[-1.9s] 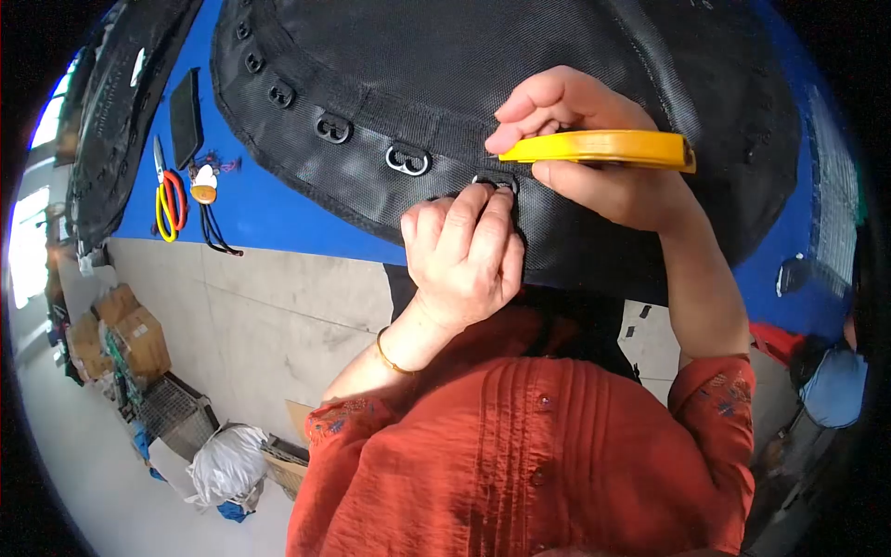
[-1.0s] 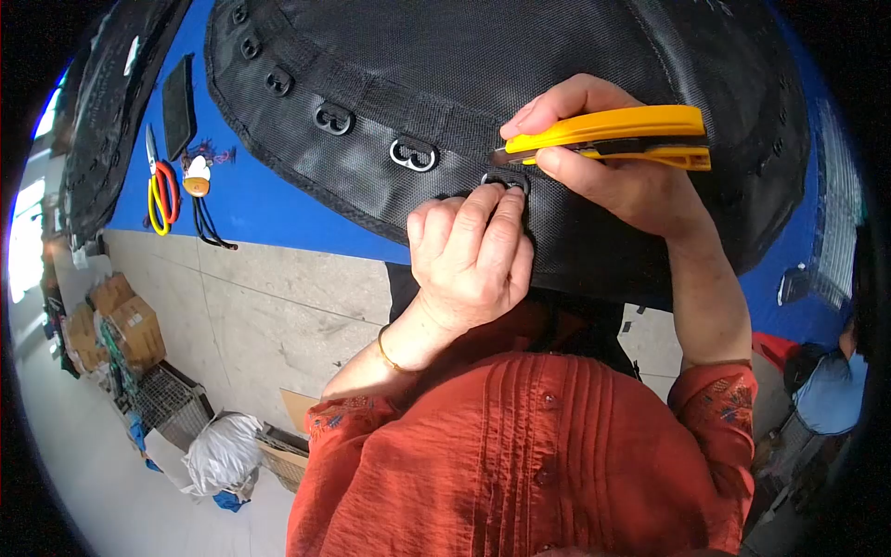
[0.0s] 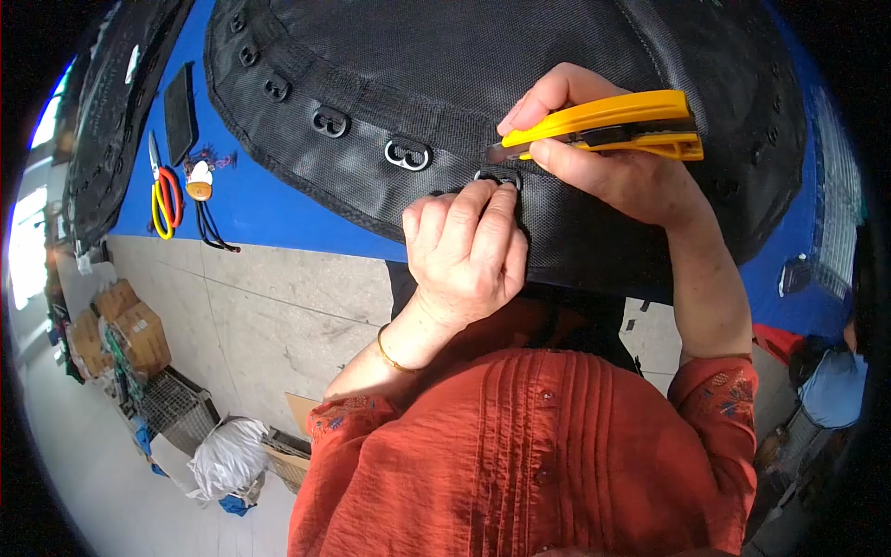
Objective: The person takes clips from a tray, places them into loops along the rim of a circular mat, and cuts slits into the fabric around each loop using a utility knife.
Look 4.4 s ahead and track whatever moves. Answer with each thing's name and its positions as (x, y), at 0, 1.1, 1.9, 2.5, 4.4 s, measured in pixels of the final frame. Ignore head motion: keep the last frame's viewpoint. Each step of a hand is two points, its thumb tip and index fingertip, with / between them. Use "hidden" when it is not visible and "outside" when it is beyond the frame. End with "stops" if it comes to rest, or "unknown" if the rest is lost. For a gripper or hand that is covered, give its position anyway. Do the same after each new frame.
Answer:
yellow utility knife: (599, 130) (615, 130) (625, 129) (612, 128) (610, 139)
right hand: (545, 143)/(529, 130) (563, 149)/(543, 136) (568, 154)/(554, 137) (544, 150)/(544, 137) (544, 154)/(546, 144)

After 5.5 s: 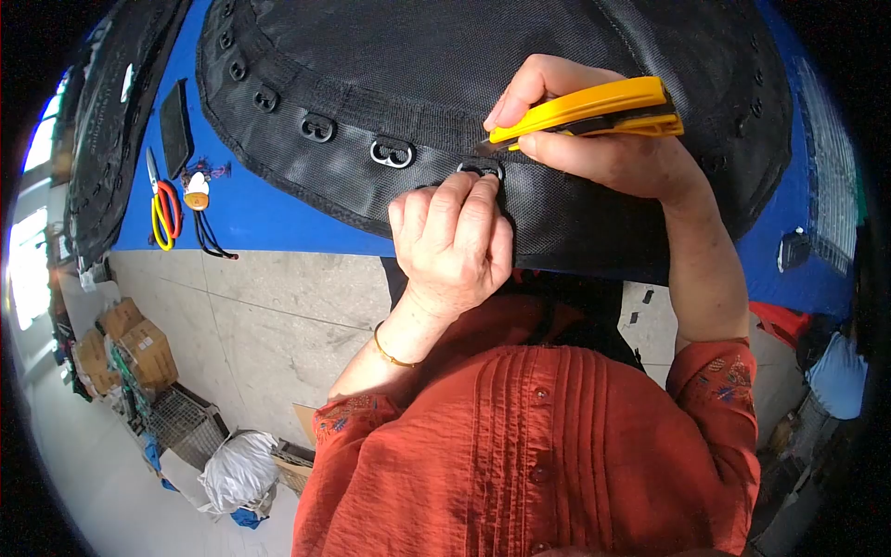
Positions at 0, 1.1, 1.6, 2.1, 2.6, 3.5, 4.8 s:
yellow utility knife: (585, 114) (604, 88) (607, 57) (598, 53) (592, 50) (597, 52) (612, 60)
right hand: (534, 141)/(514, 126) (553, 125)/(535, 109) (565, 68)/(544, 54) (556, 59)/(544, 46) (551, 58)/(540, 46) (558, 57)/(540, 40) (556, 54)/(553, 50)

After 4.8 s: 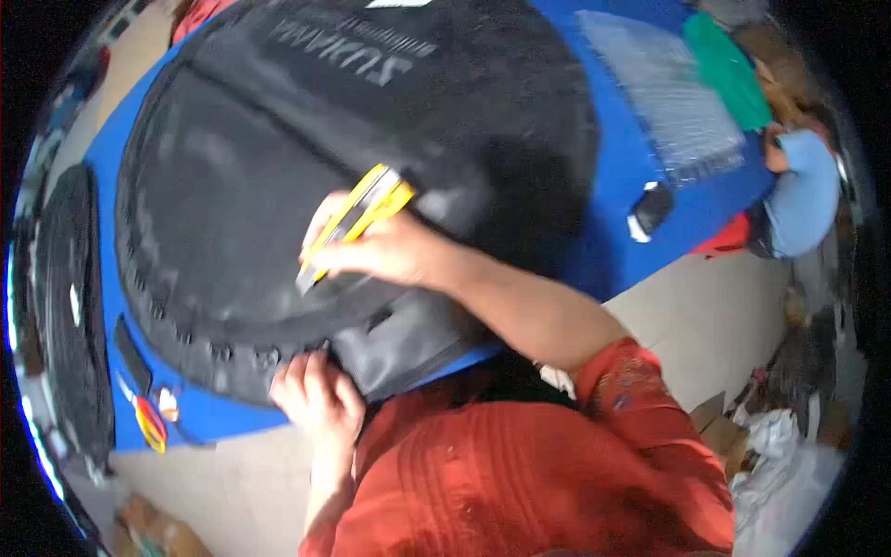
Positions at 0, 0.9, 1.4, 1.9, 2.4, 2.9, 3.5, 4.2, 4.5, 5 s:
yellow utility knife: (354, 224) (321, 301) (327, 299) (329, 299) (334, 297) (335, 299) (345, 290) (346, 288) (350, 280) (331, 294)
right hand: (309, 258)/(312, 249) (305, 328)/(294, 314) (307, 330)/(301, 320) (309, 332)/(305, 322) (314, 328)/(309, 319) (318, 332)/(309, 322) (328, 324)/(313, 316) (327, 322)/(320, 311) (334, 320)/(327, 309) (312, 326)/(297, 318)

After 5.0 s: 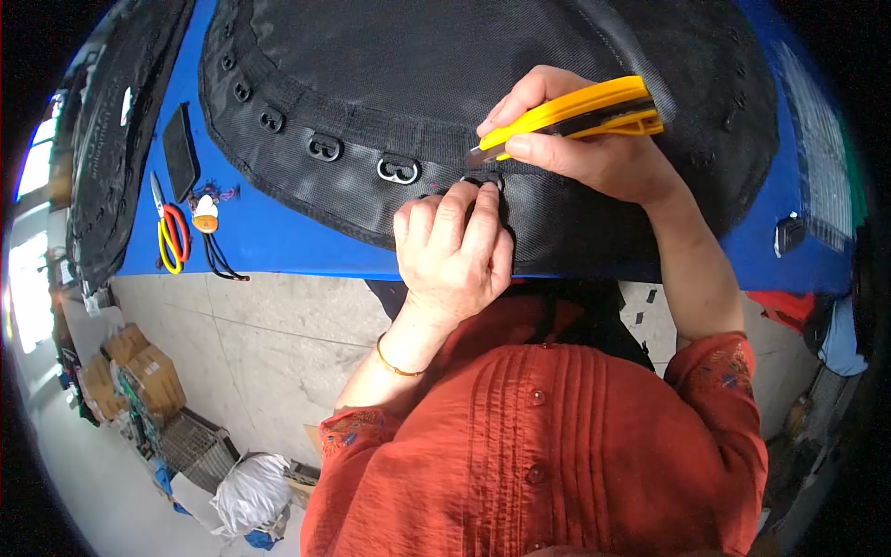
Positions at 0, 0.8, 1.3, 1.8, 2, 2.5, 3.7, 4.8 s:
yellow utility knife: (569, 118) (560, 122) (565, 125) (572, 125) (575, 126) (591, 122) (605, 51) (608, 55)
right hand: (518, 145)/(501, 127) (502, 152)/(495, 138) (511, 151)/(501, 135) (524, 149)/(513, 131) (525, 151)/(515, 132) (540, 149)/(532, 134) (589, 48)/(570, 30) (590, 48)/(570, 31)

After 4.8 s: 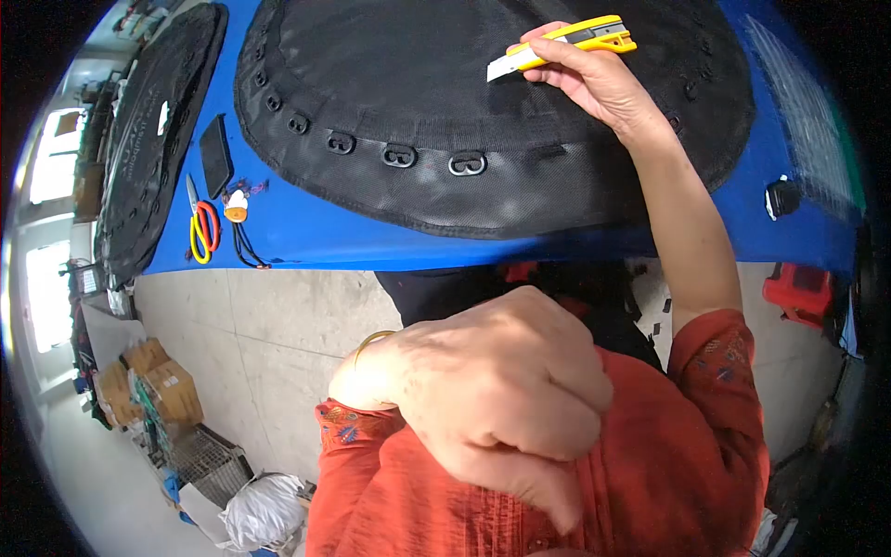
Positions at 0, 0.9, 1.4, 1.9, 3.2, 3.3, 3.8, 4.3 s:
left hand: (563, 518)/(552, 447) outside/(690, 552) outside/(700, 548) outside/(687, 548) outside/(686, 549) outside/(686, 548) (675, 544)/(679, 537) (465, 310)/(466, 301)

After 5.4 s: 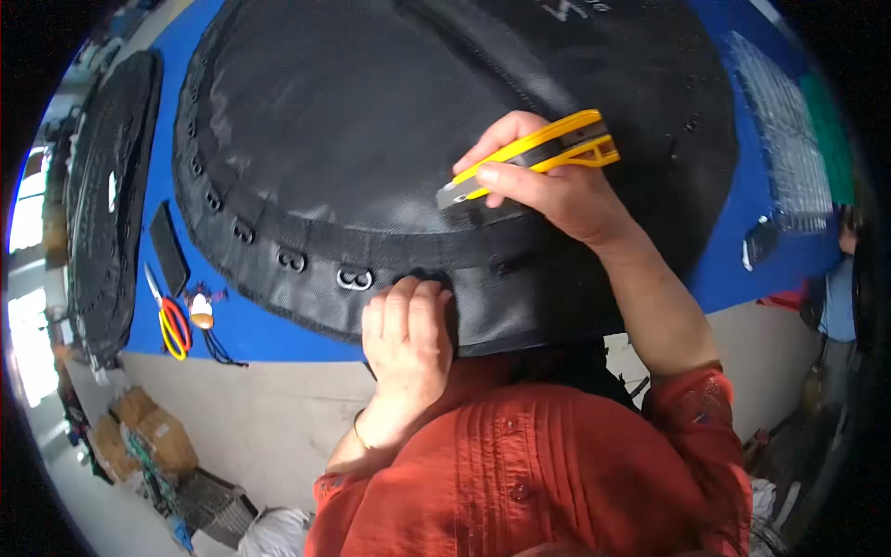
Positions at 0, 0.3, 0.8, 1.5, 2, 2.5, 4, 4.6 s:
yellow utility knife: (530, 156) (555, 146) (569, 142) (668, 134) (621, 83) (642, 76) (505, 200) (510, 195)
round black mat with rim clips: (439, 118) (439, 107) (422, 95) (423, 46) (411, 40) (408, 31) (426, 123) (430, 129)
left hand: (443, 295)/(433, 280) (424, 282)/(416, 271) (395, 229)/(385, 225) (375, 176)/(365, 175) (373, 166)/(360, 166) (375, 150)/(363, 150) (446, 280)/(436, 245) (444, 282)/(439, 249)
right hand: (483, 172)/(477, 162) (496, 159)/(489, 149) (520, 169)/(491, 161) (635, 107)/(613, 95) (586, 60)/(568, 54) (634, 51)/(617, 41) (455, 221)/(448, 208) (457, 223)/(458, 214)

